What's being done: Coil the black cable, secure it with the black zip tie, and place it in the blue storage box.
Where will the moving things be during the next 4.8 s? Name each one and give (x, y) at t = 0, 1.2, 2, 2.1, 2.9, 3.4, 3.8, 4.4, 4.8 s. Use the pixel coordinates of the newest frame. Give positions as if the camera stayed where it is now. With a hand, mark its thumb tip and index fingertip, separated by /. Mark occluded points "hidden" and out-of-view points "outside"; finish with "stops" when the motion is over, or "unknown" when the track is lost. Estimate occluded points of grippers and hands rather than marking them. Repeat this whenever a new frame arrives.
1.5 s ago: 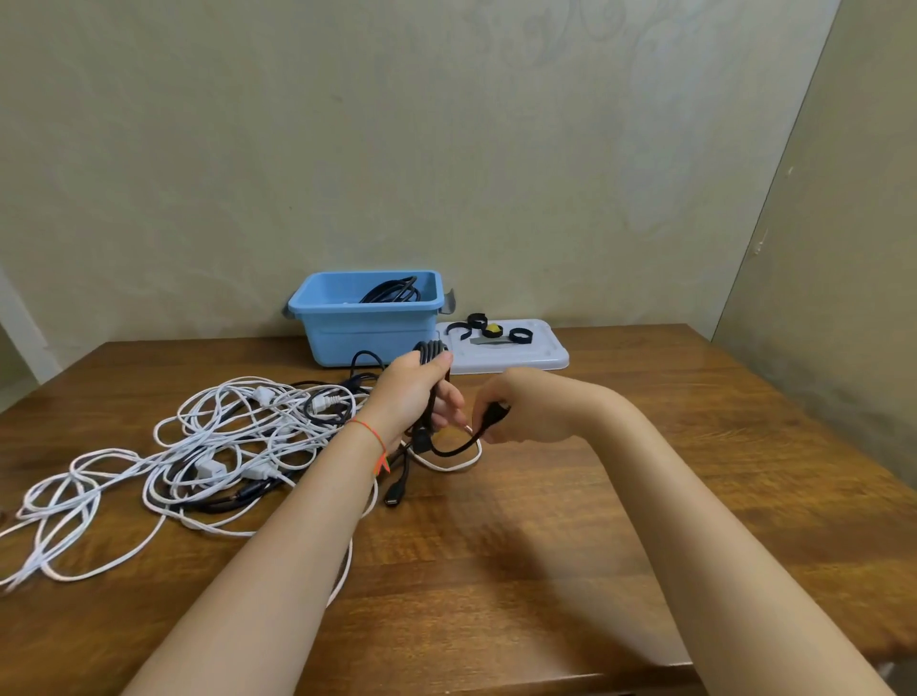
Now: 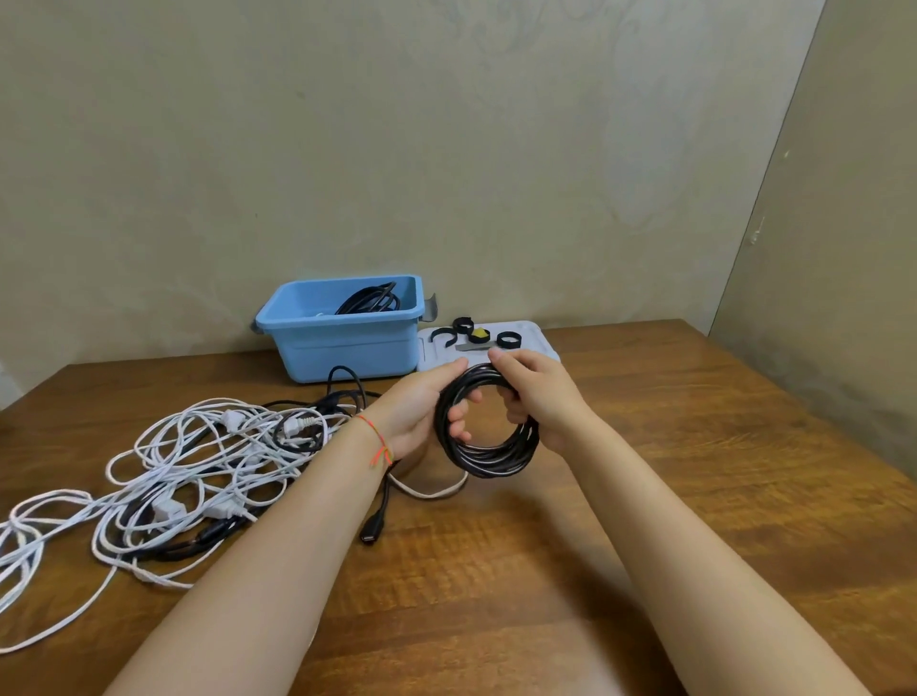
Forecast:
coiled black cable: (487, 420) (436, 396) (429, 442) (432, 459) (434, 486) (441, 501) (437, 502) (436, 499) (441, 508)
black strap tie: (443, 334) (441, 338) (444, 436) (438, 442) (428, 423) (435, 428) (434, 431) (437, 435) (441, 441)
left hand: (467, 357)/(483, 397) (428, 363)/(434, 369) (401, 385)/(403, 390) (402, 398)/(406, 407) (409, 422)/(411, 423) (426, 426)/(436, 421) (426, 424)/(432, 434) (427, 434)/(433, 428) (433, 441)/(441, 447)
right hand: (490, 348)/(496, 374) (466, 342)/(449, 336) (447, 423)/(439, 418) (443, 431)/(433, 427) (429, 446)/(425, 420) (437, 425)/(430, 419) (438, 426)/(431, 416) (442, 426)/(436, 430) (445, 429)/(431, 431)

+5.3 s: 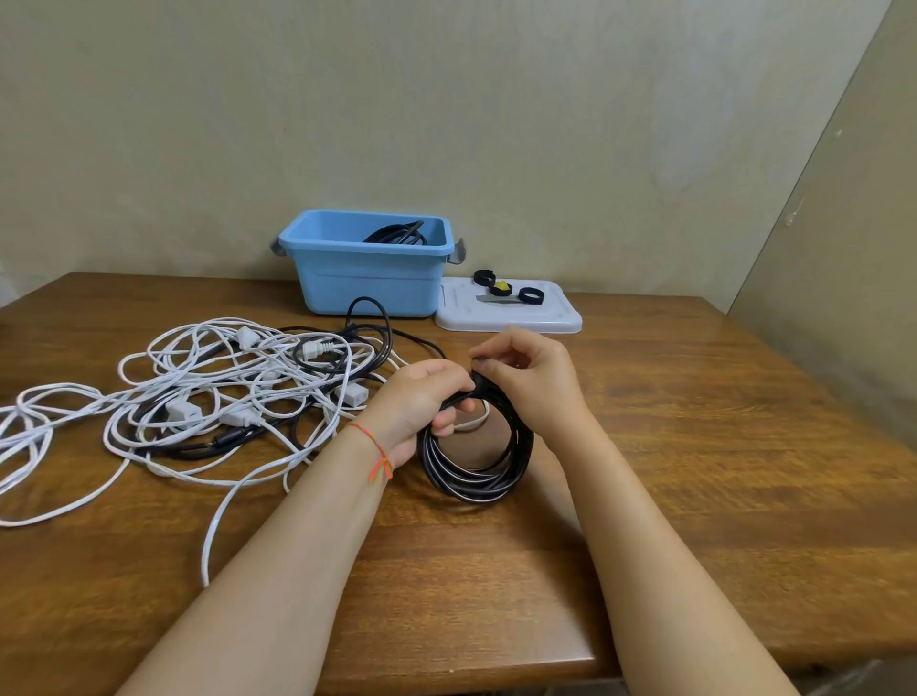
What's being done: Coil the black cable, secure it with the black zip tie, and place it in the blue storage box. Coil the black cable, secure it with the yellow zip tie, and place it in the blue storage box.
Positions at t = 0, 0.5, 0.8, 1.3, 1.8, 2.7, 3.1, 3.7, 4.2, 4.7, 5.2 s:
coiled black cable: (476, 441) (474, 441) (475, 444) (489, 317) (383, 167) (392, 236) stops
black strap tie: (477, 380) (480, 385) (485, 385) (493, 261) hidden hidden hidden hidden hidden hidden hidden
long black cable: (348, 350) (348, 350) (348, 350) (348, 350) (348, 350) (348, 350) (374, 353) (474, 348) (527, 362) (490, 394) (467, 367)
left hand: (467, 385)/(472, 385) (468, 386)/(461, 374) (474, 387)/(471, 371) (466, 274)/(456, 272) (327, 224)/(319, 211) (375, 226)/(368, 247) (370, 322)/(374, 332) (377, 352)/(377, 311) (353, 369)/(339, 355) (456, 403)/(463, 412) (444, 437)/(441, 423)
right hand: (479, 363)/(473, 356) (482, 364)/(477, 386) (487, 363)/(476, 405) (515, 247)/(502, 284) (379, 188)/(403, 199) (417, 211)/(412, 224) (389, 334)/(397, 355) (494, 305)/(480, 321) (625, 356)/(622, 369) (482, 383)/(471, 390) (447, 415)/(445, 408)

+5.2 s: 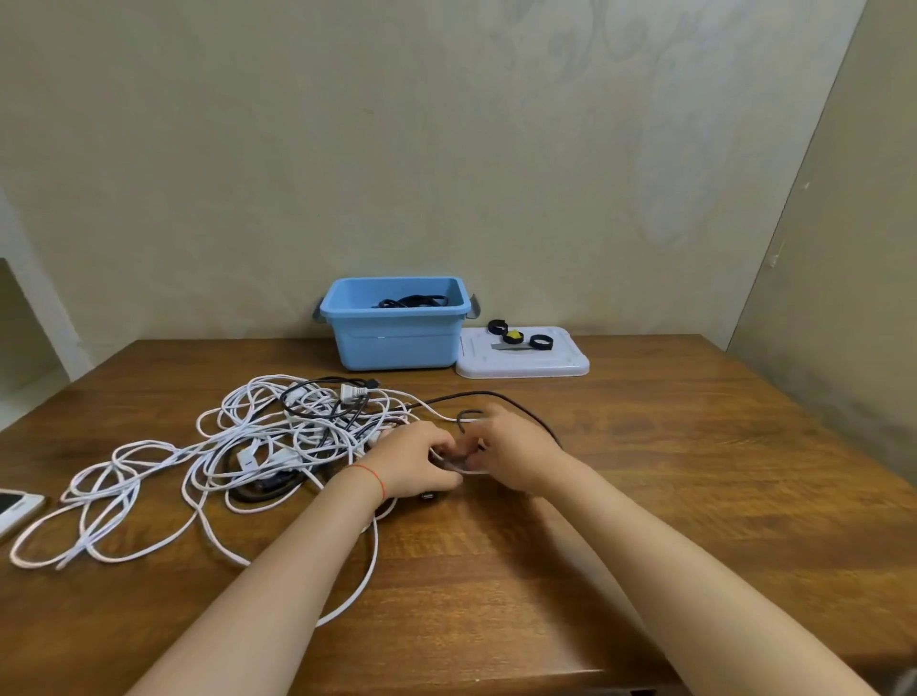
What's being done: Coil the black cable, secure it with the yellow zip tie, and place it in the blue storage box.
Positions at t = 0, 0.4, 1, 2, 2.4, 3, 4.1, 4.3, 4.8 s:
long black cable: (480, 416) (518, 406) (537, 416) (578, 403) (577, 439) (597, 429) (572, 419) (564, 421) (585, 401)
left hand: (463, 478)/(460, 465) (447, 410)/(448, 424) (426, 418)/(427, 427) (403, 395)/(399, 406) (409, 401)/(407, 408) (386, 406)/(390, 404) (352, 399)/(369, 387) (363, 413)/(378, 396) (364, 403)/(347, 368)
right hand: (464, 457)/(463, 451) (608, 391)/(603, 384) (535, 366)/(544, 398) (592, 383)/(588, 385) (418, 412)/(414, 411) (511, 364)/(500, 370) (451, 363)/(444, 368) (401, 405)/(398, 406) (515, 339)/(500, 344)

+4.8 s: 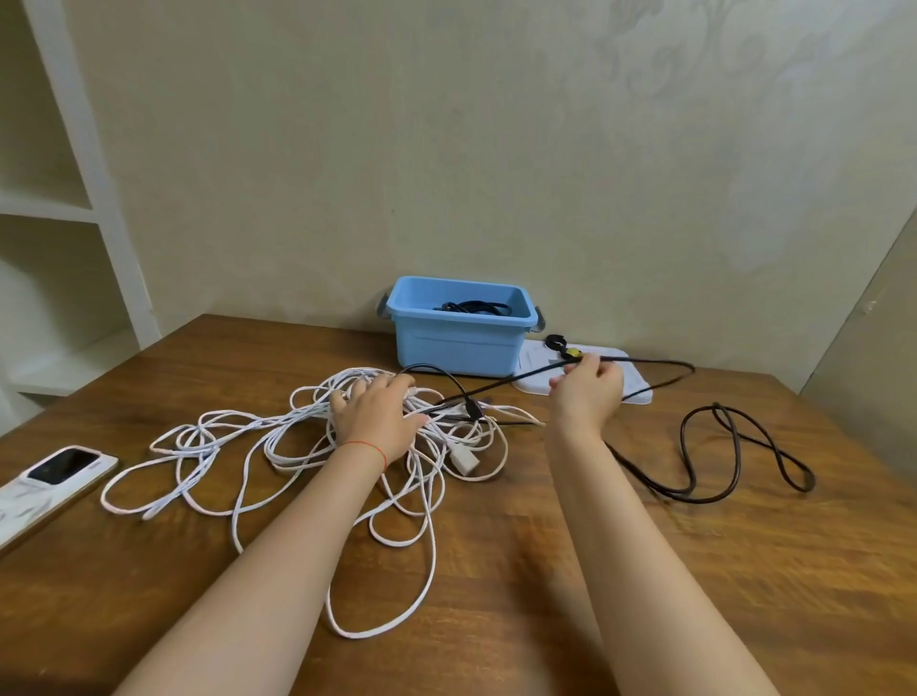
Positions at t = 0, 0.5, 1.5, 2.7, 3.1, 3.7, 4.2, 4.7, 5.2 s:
long black cable: (638, 431) (631, 446) (648, 432) (681, 434) (682, 442) (677, 437) (706, 447) (715, 459) (729, 459)
tangle of white cables: (337, 442) (334, 441) (342, 439) (355, 437) (336, 435) (331, 436) (315, 433) stops
left hand: (424, 407)/(410, 369) (428, 395)/(422, 365) (377, 391)/(355, 379) (448, 394)/(427, 385) (457, 403)/(458, 407) (445, 408)/(433, 407) (483, 407)/(488, 390) (598, 441)/(600, 416) (572, 363)/(571, 385)
right hand: (592, 362)/(575, 365) (466, 400)/(466, 405) (529, 348)/(514, 349) (596, 349)/(580, 347) (543, 372)/(539, 372) (576, 371)/(558, 367) (660, 391)/(646, 390) (680, 405)/(645, 406) (653, 413)/(637, 404)

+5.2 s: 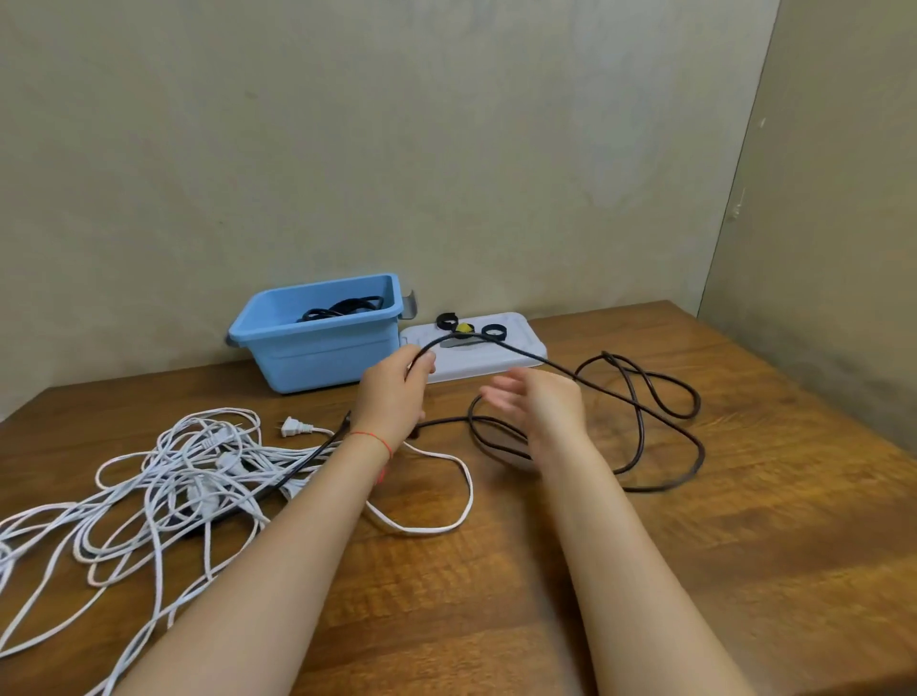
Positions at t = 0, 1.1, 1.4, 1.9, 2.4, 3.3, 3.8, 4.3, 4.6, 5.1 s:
long black cable: (602, 409) (528, 427) (527, 412) (439, 435) (427, 446) (419, 451) (402, 442) (386, 428) (390, 427) (372, 413)
left hand: (427, 349)/(433, 372) (396, 406)/(412, 409) (379, 393)/(368, 443) (360, 381)/(358, 422) (389, 419)/(375, 436) (375, 396)/(354, 443) (344, 394)/(351, 421) (328, 386)/(359, 393) (382, 389)/(387, 422) (402, 413)/(397, 420)
right hand: (523, 380)/(510, 372) (388, 451)/(385, 455) (402, 424)/(425, 424) (434, 402)/(433, 388) (433, 393)/(425, 394) (474, 371)/(467, 375) (477, 386)/(479, 398) (492, 410)/(484, 406) (428, 465)/(398, 451) (412, 473)/(427, 463)

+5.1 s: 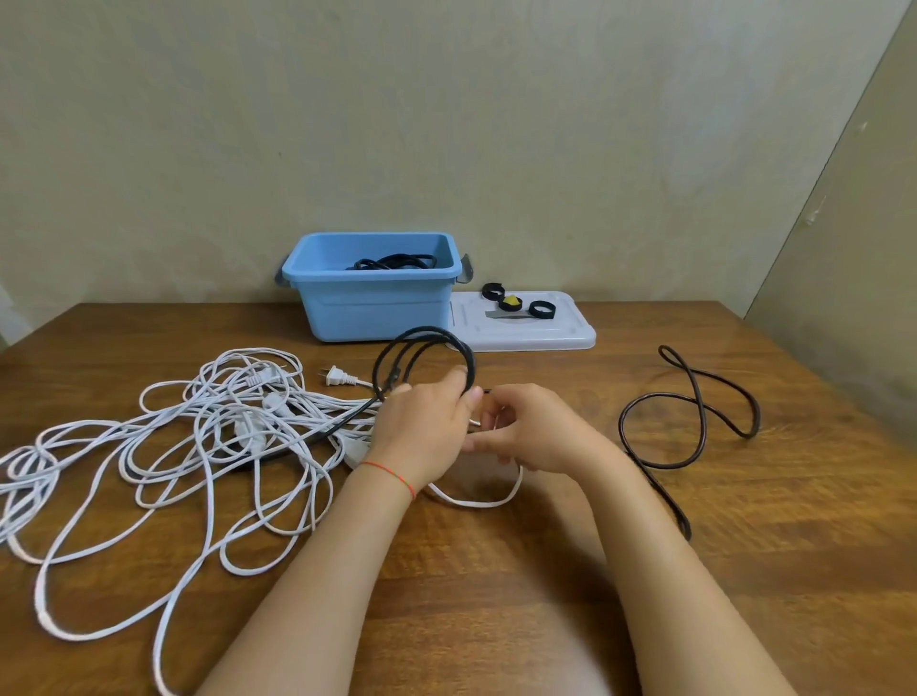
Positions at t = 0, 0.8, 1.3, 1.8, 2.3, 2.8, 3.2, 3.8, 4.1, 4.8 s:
long black cable: (437, 373) (468, 402) (483, 413) (410, 390) (450, 380) (448, 372) (474, 408) (412, 381) (425, 387) (441, 388)
left hand: (470, 377)/(459, 384) (445, 332)/(421, 389) (460, 349)/(449, 391) (346, 357)/(357, 374) (450, 340)/(468, 390) (471, 361)/(445, 404) (453, 340)/(426, 395) (350, 339)/(366, 378) (413, 335)/(442, 371) (478, 382)/(433, 408)
right hand: (472, 439)/(488, 431) (468, 366)/(490, 351) (500, 349)/(501, 380) (510, 379)/(516, 377) (461, 434)/(458, 437) (494, 375)/(509, 378) (509, 349)/(494, 348) (551, 365)/(550, 369) (465, 414)/(460, 415) (511, 385)/(527, 387)

